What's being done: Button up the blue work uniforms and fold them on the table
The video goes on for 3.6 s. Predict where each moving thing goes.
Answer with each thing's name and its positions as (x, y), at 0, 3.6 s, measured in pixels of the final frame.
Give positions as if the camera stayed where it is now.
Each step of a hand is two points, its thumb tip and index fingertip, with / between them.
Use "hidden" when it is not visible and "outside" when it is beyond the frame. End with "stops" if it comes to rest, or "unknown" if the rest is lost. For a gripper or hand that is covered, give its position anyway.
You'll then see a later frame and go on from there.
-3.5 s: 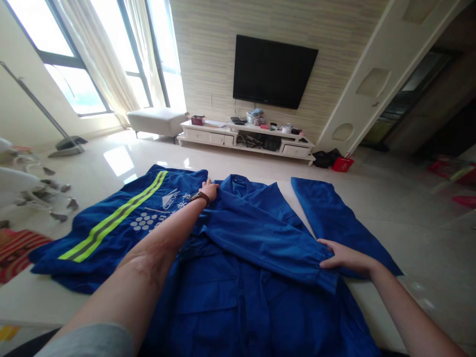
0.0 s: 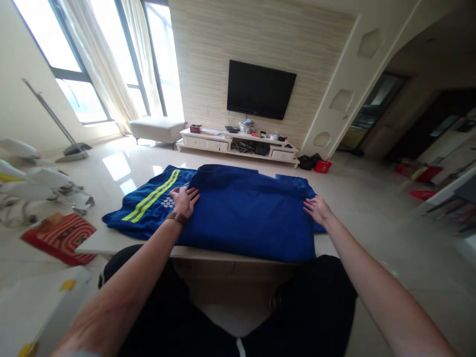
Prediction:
blue work jacket: (248, 213) (304, 203)
left hand: (193, 188)/(191, 180) (231, 218)/(231, 208)
right hand: (307, 200)/(308, 194) (258, 230)/(253, 224)

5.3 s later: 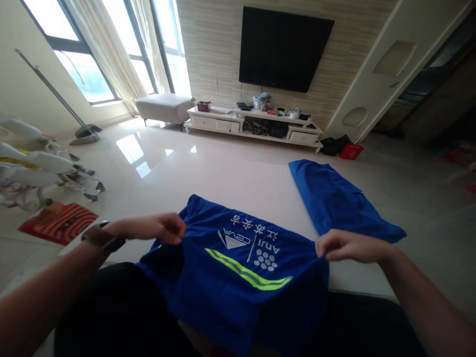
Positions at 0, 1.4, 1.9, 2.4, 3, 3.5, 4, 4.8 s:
blue work jacket with yellow reflective stripe: (242, 268) (225, 226) (227, 232) (231, 225) (229, 225) (230, 228) (234, 227) (225, 229)
left hand: (182, 237)/(179, 236) (244, 241)/(254, 225) (230, 205)/(232, 183) (169, 185)/(166, 175) (193, 207)/(198, 204) (189, 209)/(196, 205) (200, 218)/(200, 202) (193, 220)/(193, 201)
right hand: (320, 252)/(320, 253) (247, 201)/(242, 197) (244, 193)/(238, 181) (249, 219)/(245, 215) (207, 204)/(205, 198) unknown

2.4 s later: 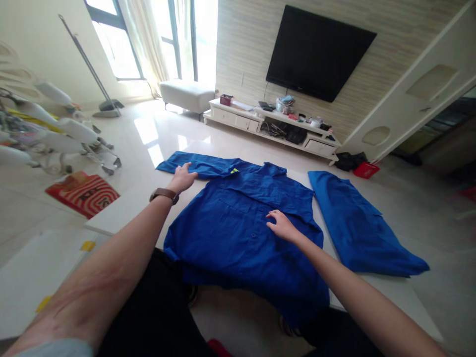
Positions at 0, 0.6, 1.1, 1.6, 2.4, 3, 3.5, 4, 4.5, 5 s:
blue work jacket with yellow reflective stripe: (249, 226) (248, 225) (249, 229) (254, 229) (244, 229) (242, 222) (246, 205) (265, 206) (266, 210) (268, 213)
left hand: (197, 175)/(194, 165) (214, 201)/(219, 199) (210, 202)/(216, 199) (220, 213)/(220, 196) (213, 214)/(213, 195) (213, 205)/(212, 189) (217, 231)/(224, 202) (257, 259)/(261, 245) (246, 263)/(256, 254) (268, 261)/(267, 264)
right hand: (269, 223)/(265, 218) (227, 200)/(225, 194) unknown

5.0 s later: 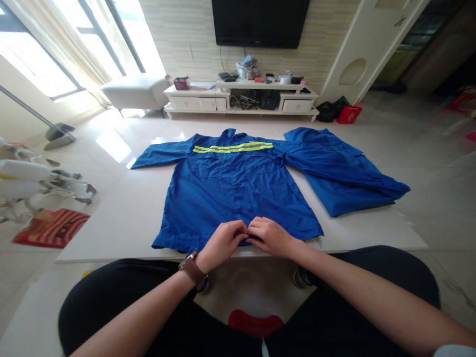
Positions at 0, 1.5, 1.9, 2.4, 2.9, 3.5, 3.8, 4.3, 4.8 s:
blue work jacket with yellow reflective stripe: (234, 188) (237, 188) (239, 186) (240, 187) (239, 196) (241, 197) stops
left hand: (247, 234)/(246, 237) (247, 231)/(256, 234) (247, 232)/(258, 237) (249, 234)/(259, 240) (257, 273)/(260, 280) (254, 235)/(249, 238) (258, 233)/(248, 230) (248, 228)/(250, 229) (252, 232)/(253, 236)
right hand: (248, 240)/(248, 238) (253, 225)/(253, 229) (255, 226)/(254, 230) (254, 228)/(252, 230) (270, 200)/(271, 203) (262, 220)/(262, 220) (256, 229)/(255, 234) (256, 228)/(255, 232) (257, 227)/(255, 228)

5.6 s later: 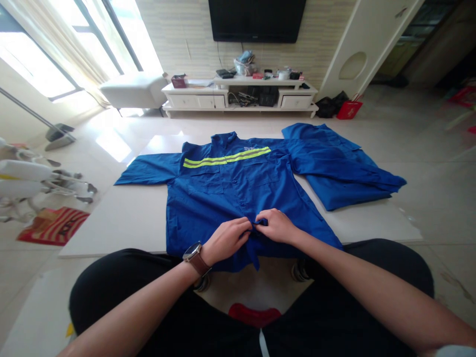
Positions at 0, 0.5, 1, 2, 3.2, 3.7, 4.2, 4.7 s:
blue work jacket with yellow reflective stripe: (237, 195) (240, 198) (236, 201) (234, 203) stops
left hand: (250, 233)/(252, 238) (254, 239)/(260, 244) (250, 230)/(249, 234) (246, 222)/(246, 227) (242, 218)/(246, 214) (243, 220)/(248, 216) (244, 222)/(249, 221) (244, 226)/(250, 223)
right hand: (257, 225)/(253, 226) (259, 218)/(257, 218) (268, 208)/(269, 208) (250, 223)/(251, 223) (255, 211)/(252, 215) (251, 216)/(247, 219) stops

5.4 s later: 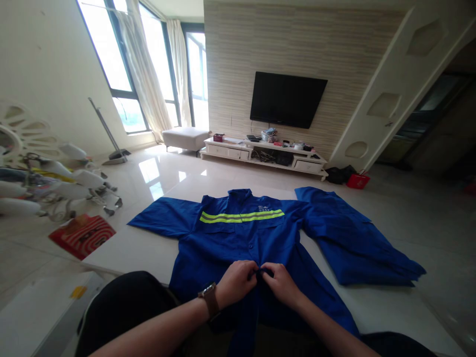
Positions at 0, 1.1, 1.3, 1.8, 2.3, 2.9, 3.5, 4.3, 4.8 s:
blue work jacket with yellow reflective stripe: (244, 251) (244, 253) (243, 253) (241, 253) (240, 247) (241, 245) stops
left hand: (253, 276)/(259, 275) (253, 279)/(257, 281) (252, 279)/(257, 280) (254, 279)/(259, 278) (254, 270)/(258, 271) (251, 280)/(247, 283) (246, 252)/(241, 256) (243, 240)/(246, 242) (247, 243)/(249, 244)
right hand: (261, 271)/(256, 276) (260, 273)/(259, 277) (260, 274)/(258, 276) (261, 274)/(258, 276) (264, 265)/(261, 267) (262, 275)/(252, 271) (271, 269)/(267, 271) (272, 260)/(266, 258) (249, 250)/(249, 239)

